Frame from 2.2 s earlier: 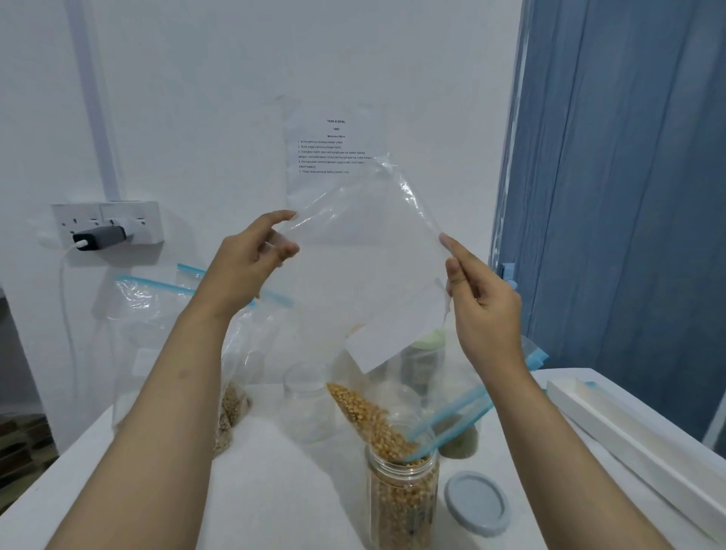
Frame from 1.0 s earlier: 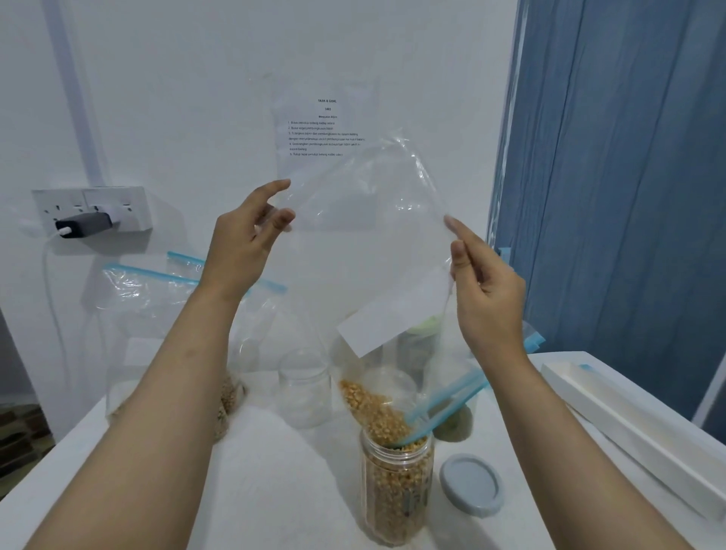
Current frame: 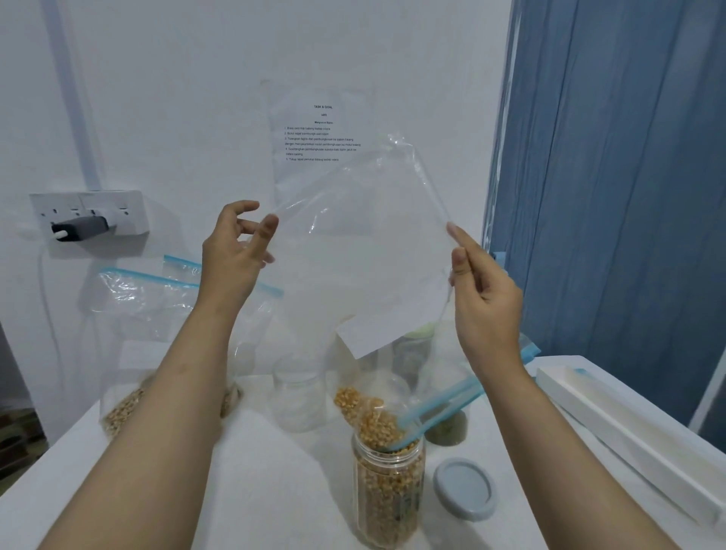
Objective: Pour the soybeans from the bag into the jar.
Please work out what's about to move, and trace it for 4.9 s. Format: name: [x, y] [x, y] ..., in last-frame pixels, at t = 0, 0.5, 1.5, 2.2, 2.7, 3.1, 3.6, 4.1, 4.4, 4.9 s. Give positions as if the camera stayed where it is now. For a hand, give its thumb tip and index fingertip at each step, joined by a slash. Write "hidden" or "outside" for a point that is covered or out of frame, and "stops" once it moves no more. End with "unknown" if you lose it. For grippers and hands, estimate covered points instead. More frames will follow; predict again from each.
clear zip bag for yellow soybeans: [372, 297] [371, 300] [371, 299] [376, 299] [380, 297] [383, 295] [380, 297] [401, 289] [419, 290] [421, 290]
left hand: [270, 212]/[258, 204] [269, 208]/[258, 201] [270, 214]/[275, 211] [276, 216]/[280, 211] [274, 225]/[254, 206] [311, 264]/[261, 226] [308, 263]/[262, 224] [340, 283]/[286, 243] [354, 269]/[305, 225] [358, 263]/[311, 216]
right hand: [457, 250]/[456, 223] [456, 252]/[452, 226] [456, 258]/[460, 224] [460, 257]/[460, 226] [473, 259]/[476, 229] [474, 265]/[478, 234] [473, 267]/[473, 238] [503, 267]/[506, 239] [522, 273]/[525, 245] [522, 271]/[524, 245]

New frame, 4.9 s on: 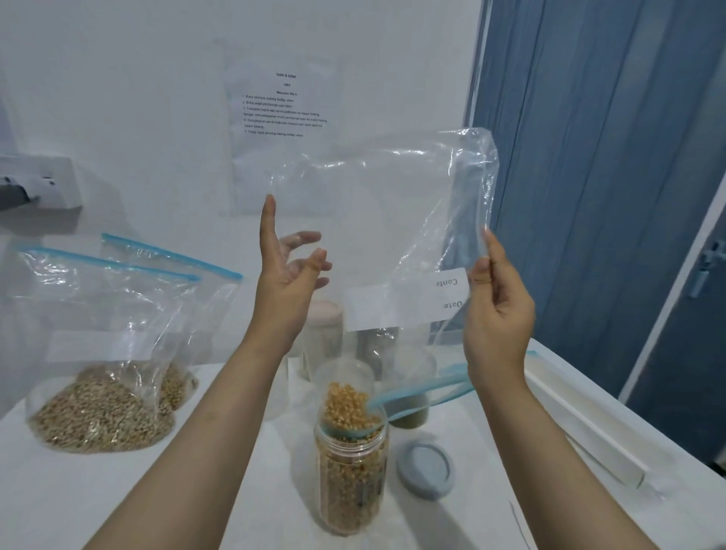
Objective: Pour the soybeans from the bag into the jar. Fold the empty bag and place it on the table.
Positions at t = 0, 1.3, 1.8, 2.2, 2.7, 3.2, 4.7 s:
clear zip bag for yellow soybeans: [388, 277] [401, 279] [403, 283] [406, 269] [409, 266] [407, 287] [542, 389]
left hand: [322, 247]/[271, 194] [335, 244]/[292, 183] [322, 246]/[288, 191] [324, 239]/[291, 183] [325, 236]/[293, 180] [339, 315]/[291, 261] [427, 309]/[442, 302]
right hand: [488, 259]/[491, 232] [453, 274]/[485, 234] [447, 311]/[483, 258] [453, 294]/[491, 244] [460, 288]/[501, 242] [452, 283]/[484, 242] [580, 377]/[599, 344]

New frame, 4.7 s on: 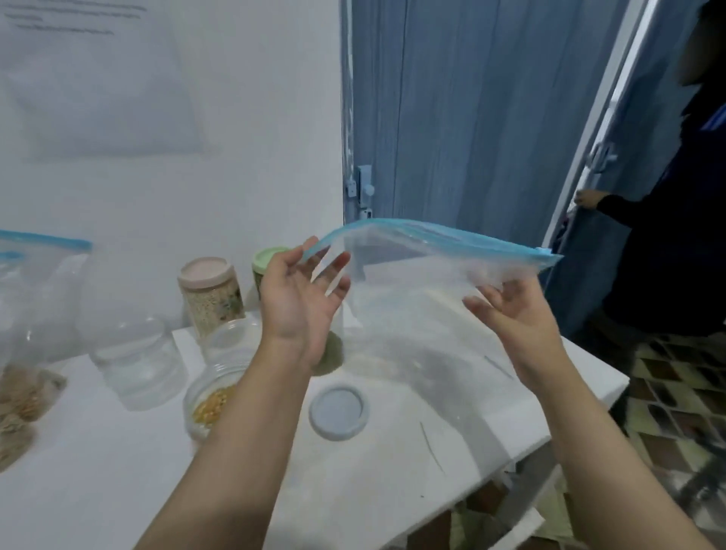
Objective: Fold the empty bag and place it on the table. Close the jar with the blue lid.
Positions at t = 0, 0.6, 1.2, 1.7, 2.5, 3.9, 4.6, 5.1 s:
clear zip bag for yellow soybeans: [431, 318] [403, 330] [406, 358] [418, 353] [429, 373] [451, 347] stops
tall jar of yellow soybeans: [216, 408] [216, 408] [216, 408] [216, 408] [216, 408] [216, 408] [252, 432] [249, 446]
light blue lid: [338, 412] [338, 412] [338, 412] [338, 412] [338, 412] [338, 412] [315, 372] [235, 385]
long white cardboard box: [490, 328] [490, 328] [475, 321] [493, 310] [454, 287] [467, 321] stops
left hand: [304, 252]/[323, 241] [395, 285]/[362, 272] [430, 350]/[401, 328] [445, 339]/[412, 323] [428, 351]/[396, 328] [357, 346]/[325, 309] [220, 388]/[202, 354] [183, 393]/[190, 355]
right hand: [469, 296]/[485, 260] [464, 270]/[477, 235] [477, 298]/[474, 268] [530, 316]/[500, 275] [499, 308]/[480, 259] [399, 327]/[378, 283] [292, 378]/[316, 328] [208, 412]/[219, 330]

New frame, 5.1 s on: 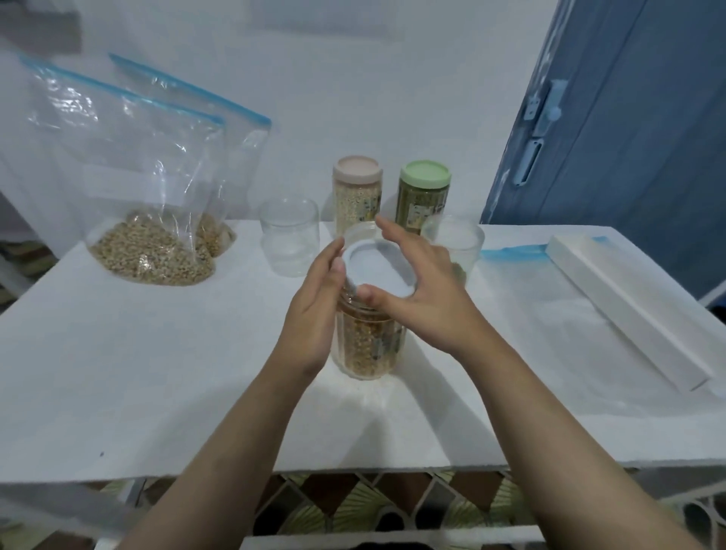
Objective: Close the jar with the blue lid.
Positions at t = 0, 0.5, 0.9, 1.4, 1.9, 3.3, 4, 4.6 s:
tall jar of yellow soybeans: [368, 331] [370, 330] [373, 332] [374, 331] [374, 331] [340, 249] [270, 133] [288, 186]
light blue lid: [379, 270] [372, 275] [373, 275] [376, 280] [375, 280] [332, 185] [265, 86] [284, 155]
left hand: [341, 258]/[345, 232] [330, 258]/[348, 244] [342, 256]/[355, 254] [337, 257]/[347, 236] [347, 261]/[343, 234] [307, 178]/[305, 155] [252, 88]/[255, 72] [273, 156]/[275, 144]
right hand: [357, 283]/[377, 214] [406, 253]/[387, 250] [406, 240]/[380, 241] [421, 249]/[393, 251] [414, 250]/[386, 252] [364, 166]/[344, 162] [291, 90]/[283, 79] [302, 147]/[295, 146]

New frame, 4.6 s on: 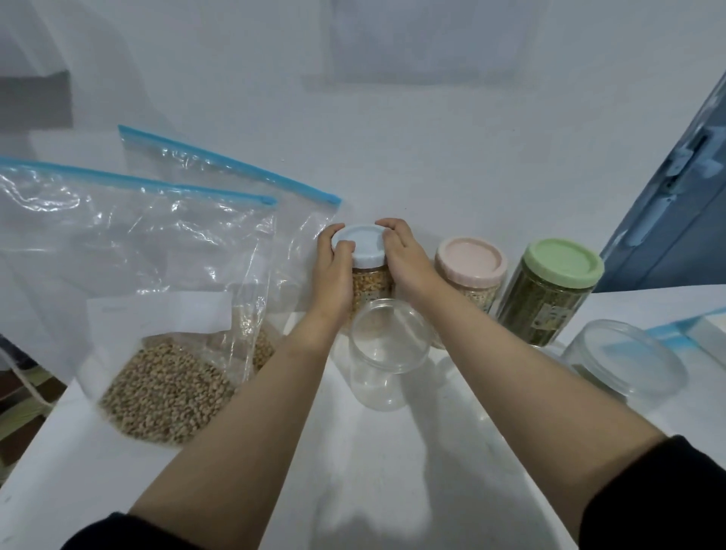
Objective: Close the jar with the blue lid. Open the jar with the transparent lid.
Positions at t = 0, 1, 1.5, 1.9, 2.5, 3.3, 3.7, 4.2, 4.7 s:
empty clear plastic jar: [562, 419] [562, 419] [550, 456] [569, 541] [540, 520] [528, 512] [524, 510] [517, 504] [515, 503]
transparent lid: [536, 384] [536, 384] [527, 407] [542, 482] [542, 485] [523, 473] [521, 472] [515, 468] [524, 475]
left hand: [347, 245]/[346, 226] [503, 357]/[494, 314] [514, 401]/[494, 368] outside/[487, 432] outside/[468, 434] outside/[464, 427] outside/[463, 428] outside/[460, 425] outside/[467, 429]
right hand: [386, 231]/[372, 226] [562, 336]/[532, 307] [537, 401]/[531, 355] [571, 493]/[541, 427] [599, 501]/[535, 418] [603, 516]/[528, 418] [620, 484]/[553, 397] [600, 506]/[540, 404] [618, 528]/[541, 420]

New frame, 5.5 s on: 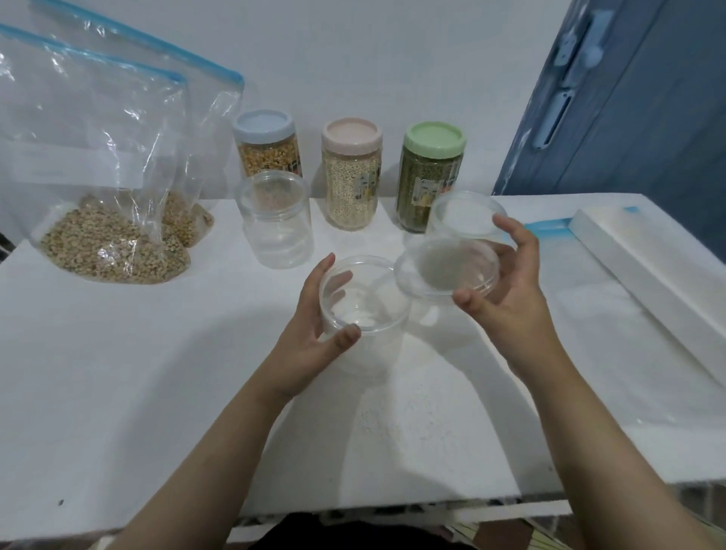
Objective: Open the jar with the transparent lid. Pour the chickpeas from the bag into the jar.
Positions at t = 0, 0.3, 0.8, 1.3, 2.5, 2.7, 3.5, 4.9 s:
transparent lid: [447, 269] [463, 322] [460, 329] [460, 329] [460, 329] [460, 329] [460, 329] hidden
clear zip bag of chickpeas: [91, 164] [91, 164] [91, 164] [91, 164] [70, 167] [100, 196] [202, 274] [161, 295]
left hand: [368, 326]/[337, 256] [380, 327]/[344, 260] [350, 298]/[320, 244] [91, 171]/[60, 121] outside outside [122, 255]/[24, 185] [177, 88]/[196, 94]
right hand: [455, 290]/[487, 216] [466, 337]/[496, 273] [476, 301]/[485, 258] [205, 130]/[201, 115] [115, 169]/[117, 112] [145, 176]/[161, 115] [298, 159]/[347, 75] [315, 185]/[291, 65]

